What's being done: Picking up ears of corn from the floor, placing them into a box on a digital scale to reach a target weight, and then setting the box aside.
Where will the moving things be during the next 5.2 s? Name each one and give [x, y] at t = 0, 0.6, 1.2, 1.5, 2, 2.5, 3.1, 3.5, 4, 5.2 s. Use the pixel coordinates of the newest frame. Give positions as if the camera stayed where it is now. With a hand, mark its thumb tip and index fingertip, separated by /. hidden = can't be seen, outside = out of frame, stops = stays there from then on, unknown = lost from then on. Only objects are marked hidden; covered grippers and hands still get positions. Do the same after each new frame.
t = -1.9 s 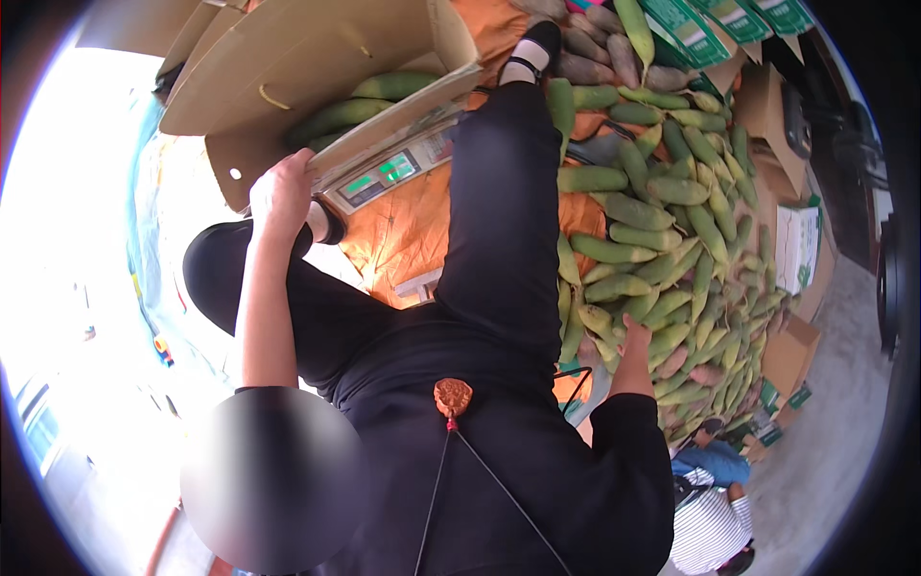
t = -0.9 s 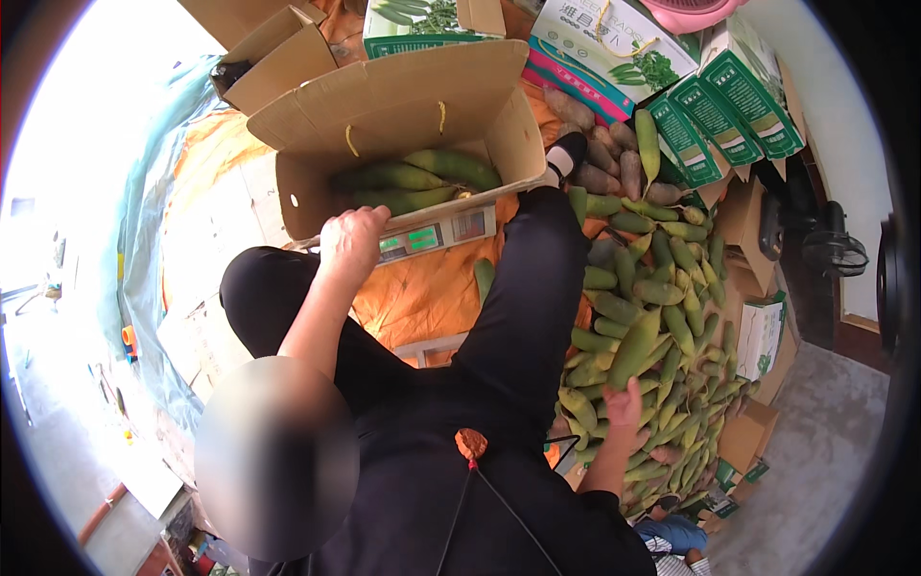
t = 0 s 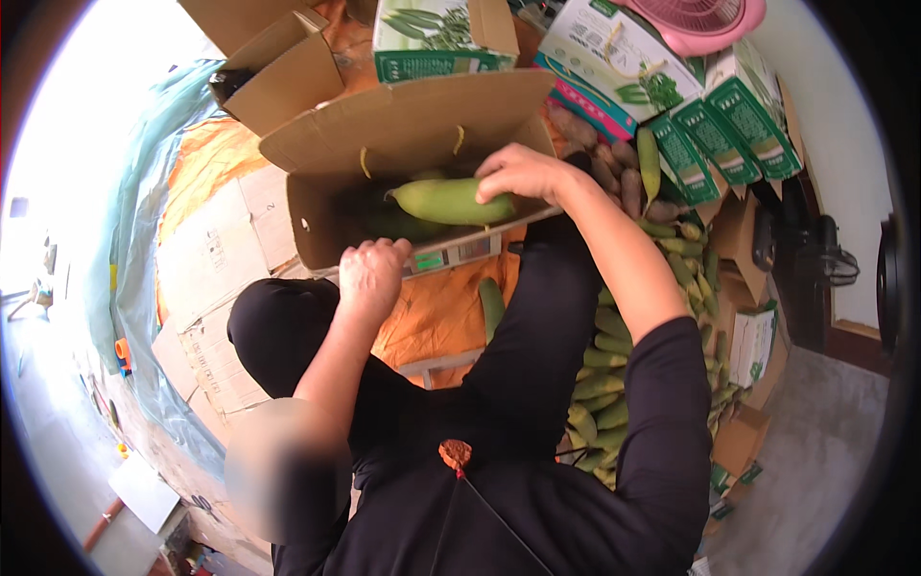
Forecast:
green radish: [450, 200] [467, 208] stops
green radish: [600, 386] [600, 386] [600, 386] [591, 384] [600, 370] [671, 217] [479, 159] stops
green radish: hidden [585, 416] [585, 416] [585, 416] [585, 416] [585, 416] [585, 416] [585, 416] [569, 409] [615, 375]
left hand: [386, 263]/[397, 257] [387, 250]/[389, 239] [371, 248]/[371, 236] [384, 250]/[384, 244] [384, 253]/[392, 243] [385, 251]/[392, 245] [385, 252]/[393, 246] [377, 247]/[380, 234] [374, 245]/[376, 232] [388, 250]/[393, 244]
right hand: [484, 199]/[478, 187] [636, 281]/[642, 267] [608, 387]/[606, 390] [597, 379]/[594, 386] [612, 363]/[620, 359] [667, 241]/[695, 209] [569, 192]/[582, 165] [614, 327]/[620, 320] [563, 401]/[571, 393] [643, 377]/[638, 373]

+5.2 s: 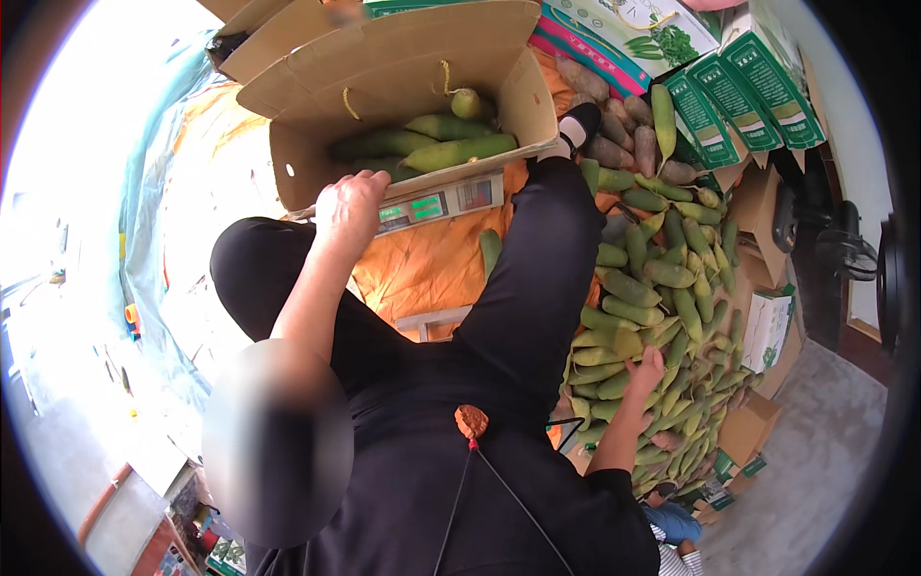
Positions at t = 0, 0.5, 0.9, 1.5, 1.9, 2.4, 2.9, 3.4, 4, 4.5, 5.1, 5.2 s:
green radish: [622, 343] [617, 135] [395, 121] stops
green radish: [576, 315] [576, 315] [576, 315] [576, 315] [576, 315] [584, 324] [591, 331] [596, 337] [548, 111] [376, 170] stops
left hand: [373, 194]/[379, 188] [372, 194]/[380, 189] [376, 191]/[382, 186] [370, 190]/[375, 176] [374, 190]/[379, 183] [376, 189]/[381, 182] [388, 188]/[380, 150] [371, 176]/[362, 152] [316, 154]/[275, 140] [317, 152]/[279, 139] [307, 153]/[270, 138] [315, 149]/[277, 133]
right hand: [651, 347]/[646, 343] [729, 184]/[702, 154] [446, 79]/[439, 81] [608, 297]/[610, 294] [557, 336]/[572, 327] [556, 329]/[566, 327] [560, 332]/[574, 325] [595, 350]/[605, 343] [597, 154]/[614, 115] [483, 101]/[490, 71] [574, 326]/[570, 334] [569, 334]/[564, 341]

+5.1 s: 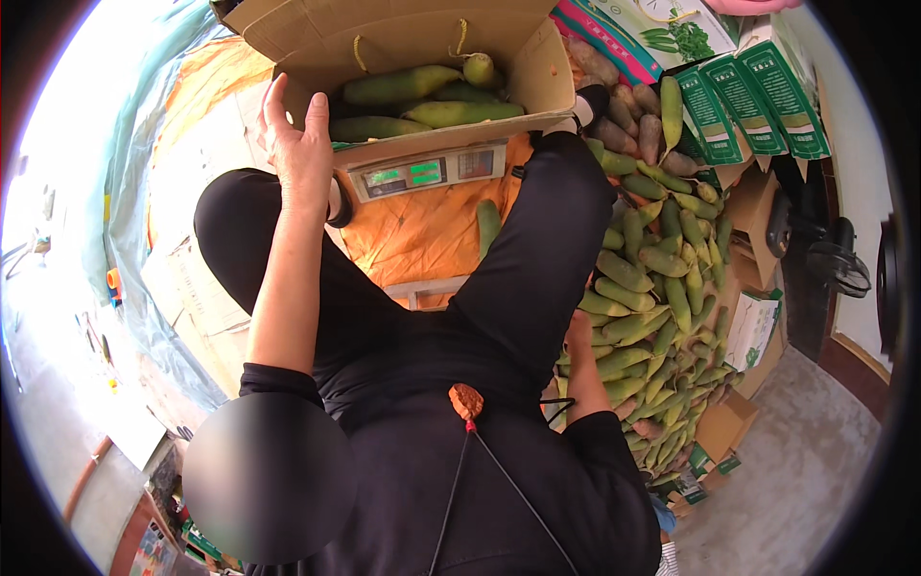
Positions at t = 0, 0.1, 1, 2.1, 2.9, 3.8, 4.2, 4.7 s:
green and white cardboard gift box: [413, 75] [413, 75] [413, 75] [413, 75] [413, 75] [413, 75] [413, 75] [430, 66]
green radish: [623, 271] [623, 271] [623, 271] [623, 282] [661, 157] [434, 96] stops
left hand: [323, 96]/[285, 77] [332, 92]/[293, 73] [347, 90]/[328, 62] [338, 97]/[327, 66] [352, 94]/[339, 57] [234, 102]/[229, 81] [258, 101]/[258, 91] [286, 92]/[296, 91]
right hand: [568, 309]/[564, 317] [562, 316]/[557, 323] [553, 316]/[550, 318] [631, 285]/[631, 272] [661, 187]/[692, 148] [510, 57]/[520, 23] [595, 72]/[601, 62] [580, 59]/[574, 59]

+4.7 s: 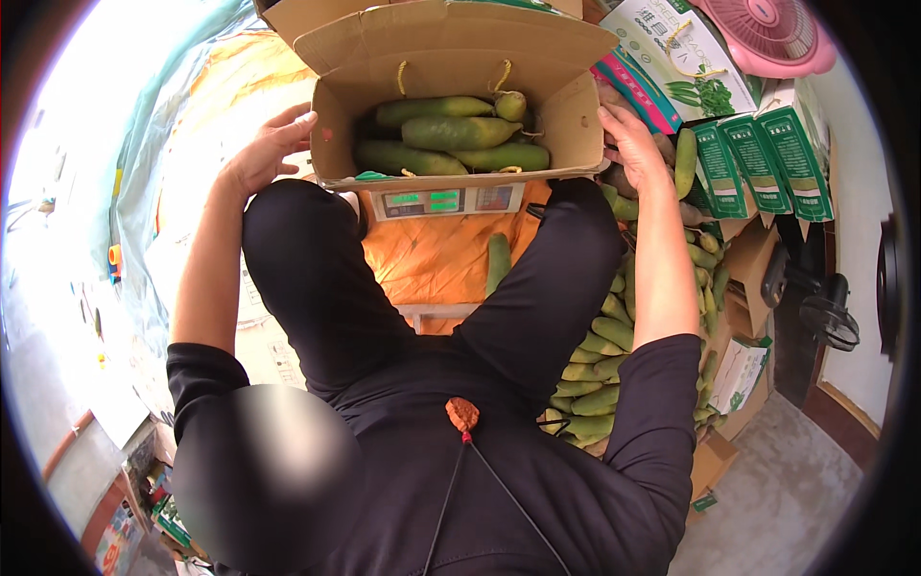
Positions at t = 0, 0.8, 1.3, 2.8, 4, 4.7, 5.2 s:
green and white cardboard gift box: [455, 101] [431, 81] [224, 143] [280, 415] hidden hidden hidden
green and white cardboard gift box: [796, 151] [796, 151] [796, 151] [796, 151] [796, 151] [806, 135] [799, 148]
green radish: [501, 157] [499, 133] [307, 141] hidden hidden hidden hidden
green radish: [511, 105] [503, 93] [317, 75] hidden hidden hidden hidden
green radish: [433, 109] [420, 100] [256, 126] hidden hidden hidden hidden
green radish: [409, 158] [316, 172] [261, 185] hidden hidden hidden hidden
green radish: [459, 132] [432, 119] [252, 152] hidden hidden hidden hidden
left hand: [314, 112]/[321, 110] [294, 75]/[297, 85] [147, 219]/[162, 206] [234, 316]/[220, 306] [299, 323]/[292, 309] [403, 140]/[407, 115] [407, 136]/[408, 113]
right hand: [600, 109]/[593, 106] [584, 49]/[570, 66] [319, 27]/[343, 27] [477, 61]/[465, 47] [628, 151]/[622, 137] [810, 213]/[807, 214] [823, 204]/[819, 214]

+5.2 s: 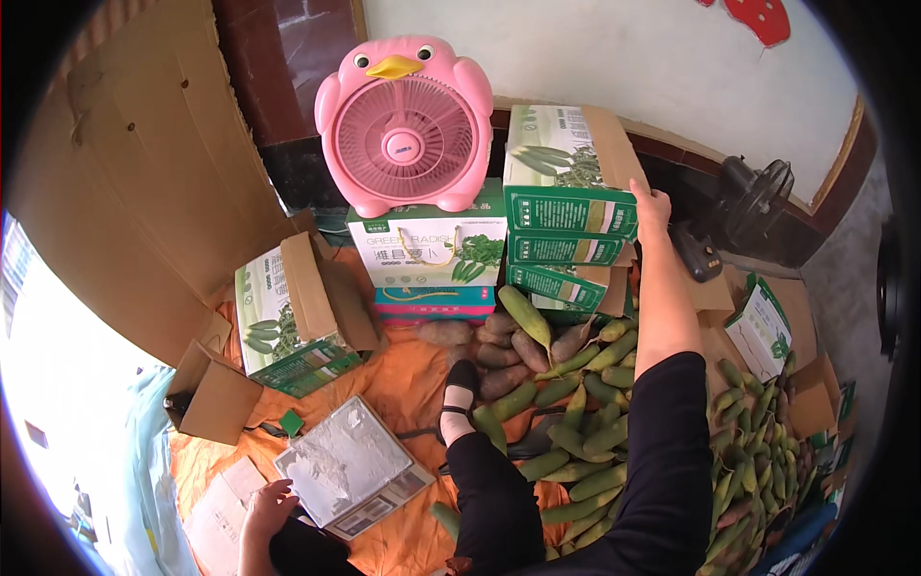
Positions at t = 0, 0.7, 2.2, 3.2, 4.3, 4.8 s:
green and white cardboard gift box: [573, 170] [559, 270] [292, 459] [296, 454] [312, 471] [305, 479]
green radish: hidden hidden hidden [507, 531] [547, 469] [281, 479]
left hand: [296, 503]/[290, 485] [291, 498]/[282, 478] [307, 522]/[293, 491] [304, 517]/[294, 505] [320, 527]/[319, 521] [325, 527]/[320, 525]
right hand: [628, 182]/[641, 187] [632, 283]/[620, 276] [366, 472]/[363, 461] [536, 546]/[541, 538] [545, 500]/[554, 475] [309, 492]/[284, 465]

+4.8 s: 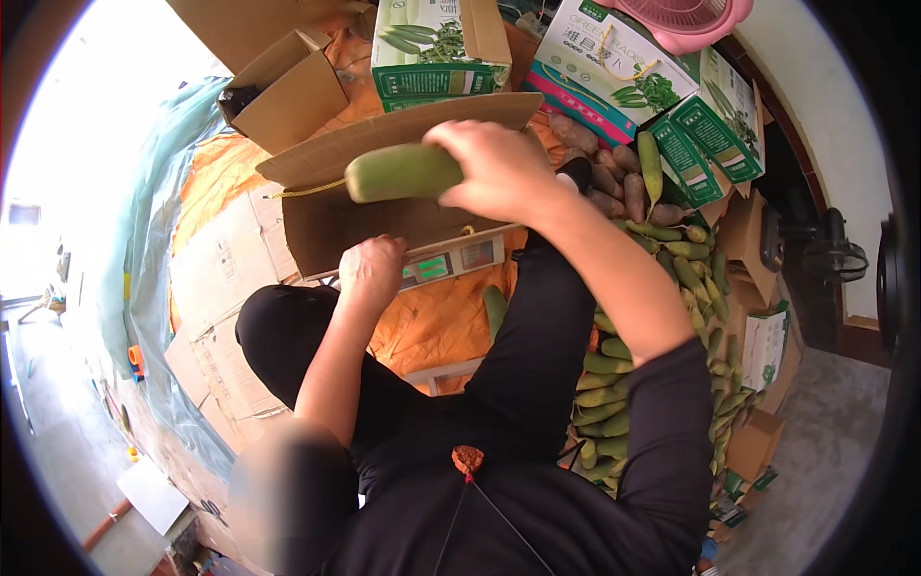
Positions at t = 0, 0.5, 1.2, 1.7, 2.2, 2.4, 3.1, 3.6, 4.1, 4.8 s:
green and white cardboard gift box: [403, 194] [439, 177] [429, 174] [421, 185] [420, 187] [421, 187] [422, 188] [417, 186] [423, 178] [426, 182]
green radish: [406, 173] [410, 202] [414, 229] stops
green radish: [676, 317] [676, 317] [676, 317] [666, 316] [678, 278] [696, 229] [372, 204] [406, 203] stops
left hand: [407, 259]/[399, 256] [387, 256]/[391, 252] [398, 251]/[393, 244] [396, 255]/[396, 249] [404, 256]/[402, 252] [408, 257]/[403, 252] [407, 257]/[402, 256] [402, 254]/[399, 248] [398, 253]/[396, 248] [396, 260]/[402, 251]
right hand: [460, 194]/[446, 148] [367, 243]/[362, 226] [670, 298]/[673, 277] [657, 317]/[654, 307] [678, 285]/[695, 268] [707, 246]/[731, 218] [392, 208]/[382, 185] [545, 154]/[543, 125] [606, 303]/[611, 302] [589, 305]/[594, 290]

